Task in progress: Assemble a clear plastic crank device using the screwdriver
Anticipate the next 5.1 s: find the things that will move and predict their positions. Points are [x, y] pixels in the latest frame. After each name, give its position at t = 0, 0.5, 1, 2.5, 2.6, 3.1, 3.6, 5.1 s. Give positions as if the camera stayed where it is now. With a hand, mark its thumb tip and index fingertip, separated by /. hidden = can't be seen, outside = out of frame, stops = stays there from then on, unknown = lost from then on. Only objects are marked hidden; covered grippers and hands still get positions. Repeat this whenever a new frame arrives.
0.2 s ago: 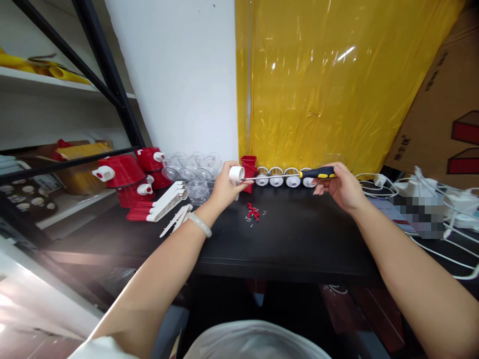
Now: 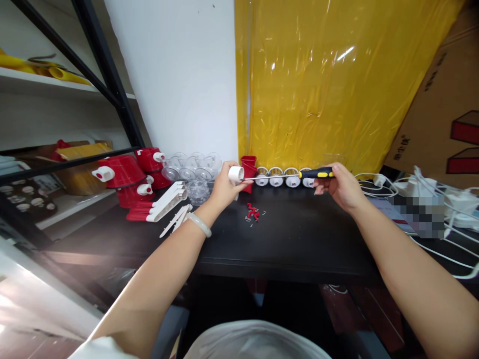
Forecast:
right hand: [330, 165]/[326, 172] [331, 165]/[325, 176] [330, 169]/[323, 170] [323, 170]/[319, 172] [324, 170]/[319, 172] [325, 169]/[319, 173] [312, 180]/[316, 175] [316, 178]/[321, 174]

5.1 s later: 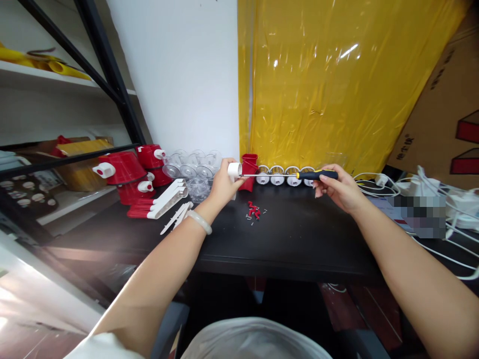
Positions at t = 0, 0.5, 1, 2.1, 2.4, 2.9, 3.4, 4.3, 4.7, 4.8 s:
right hand: [318, 177]/[323, 172] [323, 170]/[325, 180] [324, 176]/[325, 170] [326, 173]/[325, 170] [324, 173]/[326, 172] [327, 168]/[324, 180] [325, 173]/[322, 169] [327, 168]/[322, 181] [320, 176]/[322, 175] [320, 174]/[322, 178]

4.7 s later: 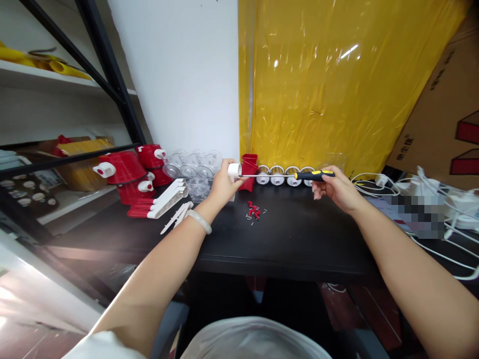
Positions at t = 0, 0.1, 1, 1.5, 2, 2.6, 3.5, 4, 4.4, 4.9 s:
right hand: [319, 176]/[322, 176] [320, 174]/[322, 178] [321, 174]/[317, 173] [321, 173]/[321, 182] [324, 170]/[315, 178] [320, 172]/[317, 175] [308, 170]/[308, 177] [307, 173]/[307, 176] [311, 170]/[312, 177] [311, 168]/[310, 177]

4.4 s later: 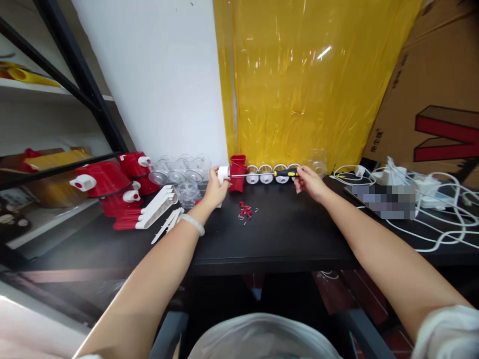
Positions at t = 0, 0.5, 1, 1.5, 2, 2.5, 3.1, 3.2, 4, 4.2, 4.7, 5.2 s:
right hand: [295, 167]/[298, 173] [296, 165]/[296, 173] [298, 169]/[296, 169] [298, 165]/[297, 172] [300, 161]/[298, 175] [297, 170]/[297, 170] [296, 168]/[297, 172] [297, 168]/[297, 172] [299, 163]/[299, 174] [300, 162]/[301, 178] [304, 159]/[297, 177] [297, 168]/[297, 171]

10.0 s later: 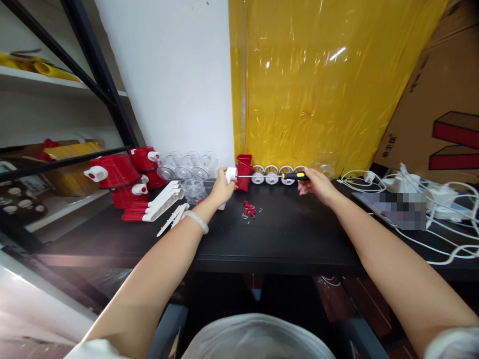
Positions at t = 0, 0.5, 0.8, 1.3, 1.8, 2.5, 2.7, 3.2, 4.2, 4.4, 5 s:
right hand: [302, 168]/[302, 175] [300, 172]/[303, 171] [301, 172]/[303, 176] [302, 170]/[305, 182] [299, 178]/[304, 171] [297, 176]/[302, 178] [298, 176]/[303, 180] [299, 173]/[304, 183] [298, 176]/[299, 178] [298, 174]/[302, 182] [298, 172]/[298, 175]

